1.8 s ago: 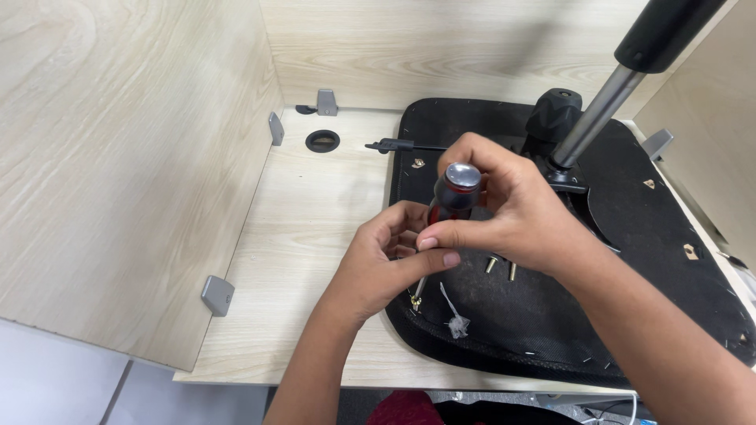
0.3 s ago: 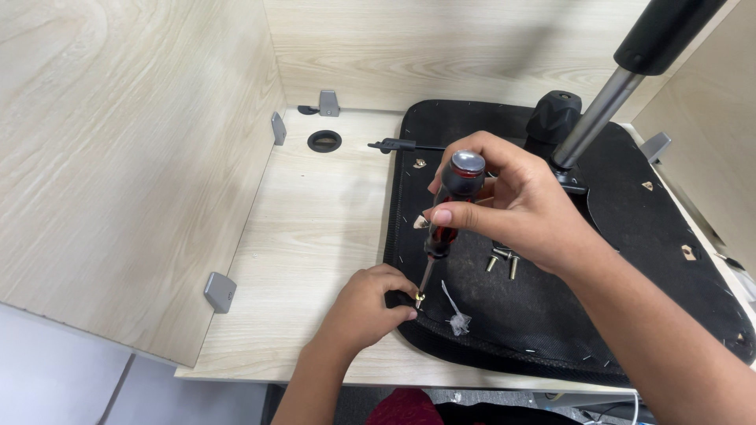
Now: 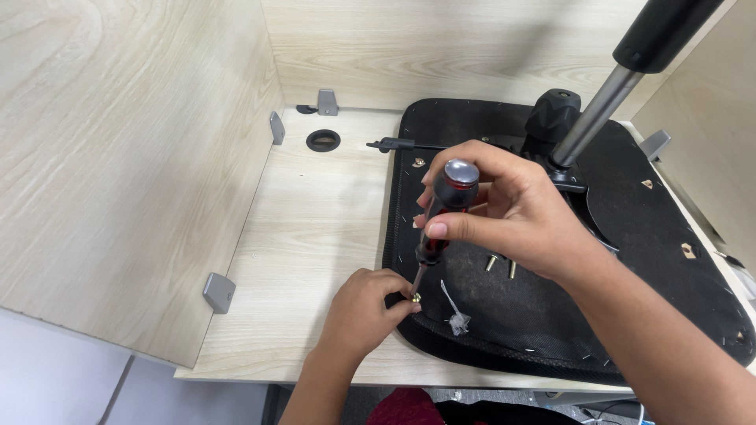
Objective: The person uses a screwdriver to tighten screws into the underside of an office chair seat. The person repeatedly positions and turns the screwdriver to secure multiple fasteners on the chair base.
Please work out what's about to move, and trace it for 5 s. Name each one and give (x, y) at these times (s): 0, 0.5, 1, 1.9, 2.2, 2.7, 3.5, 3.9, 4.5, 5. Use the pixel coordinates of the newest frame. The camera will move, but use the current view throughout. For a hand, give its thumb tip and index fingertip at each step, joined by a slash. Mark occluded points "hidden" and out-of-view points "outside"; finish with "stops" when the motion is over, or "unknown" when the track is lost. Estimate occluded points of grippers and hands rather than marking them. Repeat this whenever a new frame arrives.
red and black screwdriver: (442, 220) (438, 230) (462, 210) (462, 214) (457, 217) (458, 222) (455, 217) (447, 221) (440, 217) (498, 198)
left hand: (419, 310)/(409, 302) (416, 310)/(415, 300) (421, 307)/(417, 295) (418, 308)/(416, 301) (417, 309)/(416, 300) (405, 264)/(433, 227) (461, 254)/(450, 216) (471, 257)/(449, 221) (448, 246)/(451, 217) (422, 312)/(421, 303)
right hand: (430, 230)/(430, 190) (424, 243)/(414, 201) (458, 195)/(452, 164) (458, 202)/(453, 169) (451, 206)/(445, 175) (433, 248)/(449, 198) (460, 218)/(437, 177) (438, 240)/(450, 195) (445, 218)/(424, 176) (537, 152)/(529, 143)

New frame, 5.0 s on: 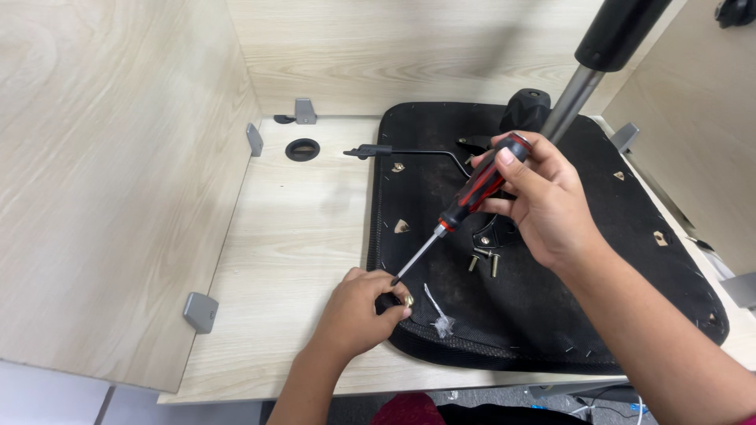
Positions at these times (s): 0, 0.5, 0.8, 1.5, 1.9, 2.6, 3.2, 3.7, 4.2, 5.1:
red and black screwdriver: (470, 198) (513, 174) (519, 171) (514, 176) (490, 185) (480, 200) (463, 225) (463, 222) (453, 229) (409, 257)
long brass screw: (408, 302) (441, 251) (443, 252) (446, 256) stops
short brass screw: (474, 263) (474, 263) (477, 258) (462, 257) (414, 278) (407, 308) stops
left hand: (405, 316)/(404, 306) (443, 262)/(433, 256) (476, 264)/(480, 244) (461, 253)/(465, 253) (414, 281)/(415, 272) (409, 317)/(414, 302) stops
right hand: (504, 152)/(496, 143) (568, 139)/(563, 145) (571, 133)/(565, 140) (565, 133)/(560, 140) (542, 142)/(535, 149) (529, 159)/(526, 164) (484, 186)/(477, 161) (485, 183)/(479, 159) (460, 212)/(451, 171) (409, 282)/(388, 222)

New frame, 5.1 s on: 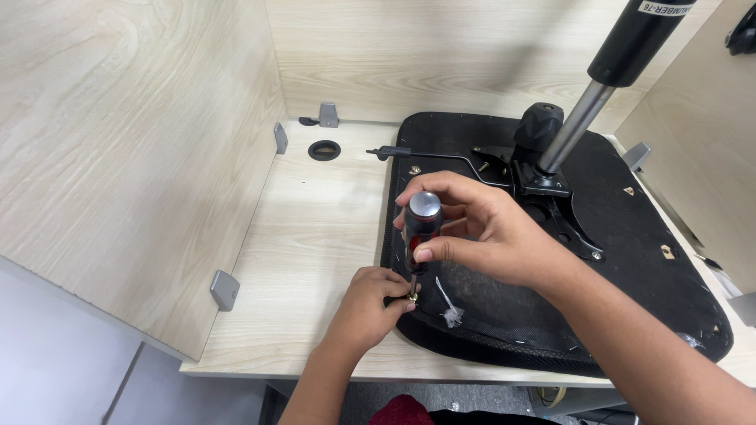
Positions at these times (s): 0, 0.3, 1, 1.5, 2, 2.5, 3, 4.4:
red and black screwdriver: (419, 236) (424, 231) (427, 223) (429, 220) (423, 219) (424, 236) (434, 225) (426, 223)
left hand: (414, 306)/(415, 294) (411, 307)/(414, 289) (414, 302)/(417, 290) (411, 304)/(416, 292) (414, 304)/(419, 291) (414, 299)/(415, 286) (412, 302)/(416, 288) (432, 259)/(423, 218)
right hand: (417, 259)/(401, 203) (414, 258)/(418, 192) (416, 239)/(418, 183) (416, 234)/(419, 181) (416, 233)/(405, 174) (406, 271)/(404, 213) (419, 229)/(417, 197) (410, 245)/(412, 194)

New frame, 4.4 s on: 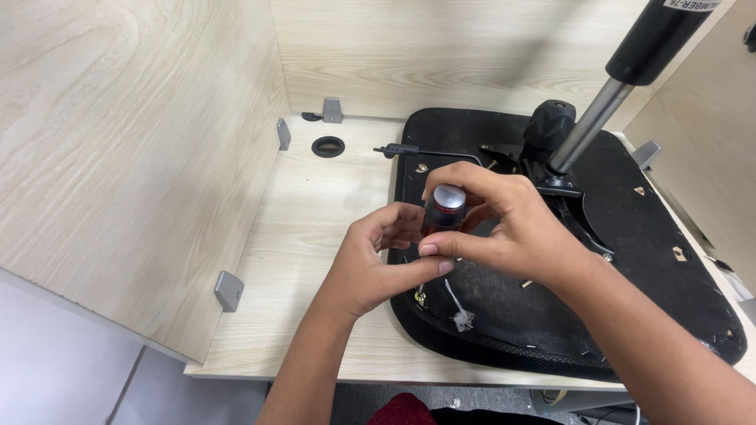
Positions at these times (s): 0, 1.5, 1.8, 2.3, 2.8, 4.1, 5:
left hand: (446, 266)/(435, 223) (447, 267)/(438, 241) (438, 262)/(443, 244) (460, 267)/(442, 232) stops
right hand: (424, 252)/(425, 198) (437, 263)/(436, 200) (450, 254)/(419, 203) (433, 263)/(437, 211) (445, 260)/(440, 205) (447, 256)/(437, 220) (437, 268)/(452, 223)

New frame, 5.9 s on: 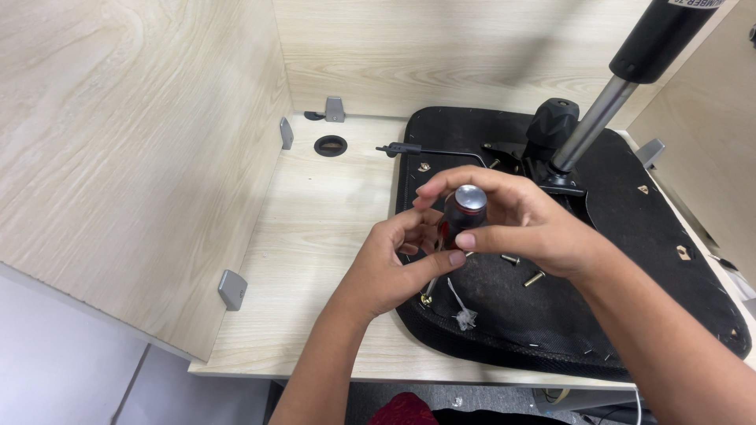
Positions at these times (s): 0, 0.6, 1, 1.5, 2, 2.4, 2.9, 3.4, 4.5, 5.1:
left hand: (465, 260)/(456, 234) (474, 269)/(454, 243) (464, 264)/(451, 237) (463, 256)/(453, 243) (469, 266)/(453, 225) (465, 260)/(453, 225) (469, 266)/(451, 237) (454, 250)/(448, 226) (443, 244)/(447, 223) (456, 258)/(450, 246)
right hand: (460, 246)/(434, 200) (447, 265)/(450, 219) (454, 251)/(443, 210) (455, 247)/(428, 198) (459, 257)/(457, 213) (454, 256)/(438, 203) (446, 259)/(458, 217) (457, 240)/(427, 202) (456, 247)/(437, 214) (466, 251)/(436, 195)

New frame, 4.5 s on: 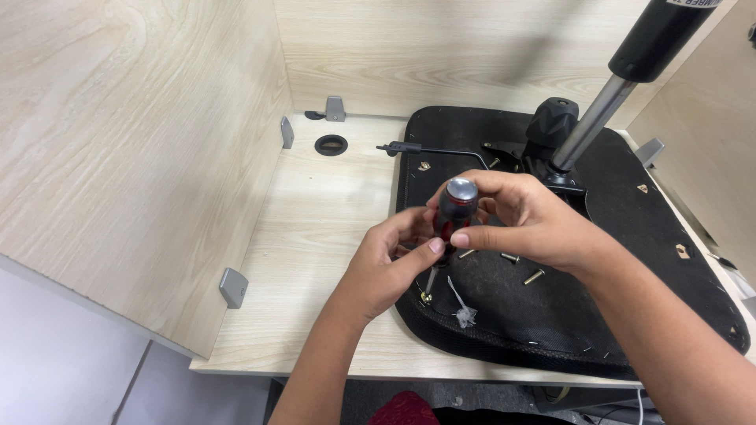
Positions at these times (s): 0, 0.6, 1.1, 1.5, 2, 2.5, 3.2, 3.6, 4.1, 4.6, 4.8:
red and black screwdriver: (449, 226) (451, 228) (452, 231) (459, 231) (466, 228) (455, 227) (454, 225) (456, 231) (452, 228) stops
left hand: (443, 243)/(447, 222) (455, 256)/(449, 245) (471, 275)/(451, 235) (469, 265)/(456, 246) (472, 276)/(457, 241) (458, 259)/(450, 228) (461, 254)/(456, 233) (474, 267)/(450, 235) (471, 270)/(450, 224) (459, 254)/(451, 239) (453, 253)/(450, 229)
right hand: (455, 245)/(436, 213) (464, 249)/(435, 194) (450, 255)/(467, 215) (457, 248)/(430, 198) (446, 260)/(461, 226) (461, 236)/(435, 202) (457, 238)/(436, 207) (439, 255)/(443, 217) (450, 247)/(446, 210) (462, 237)/(429, 193) (455, 236)/(429, 202)

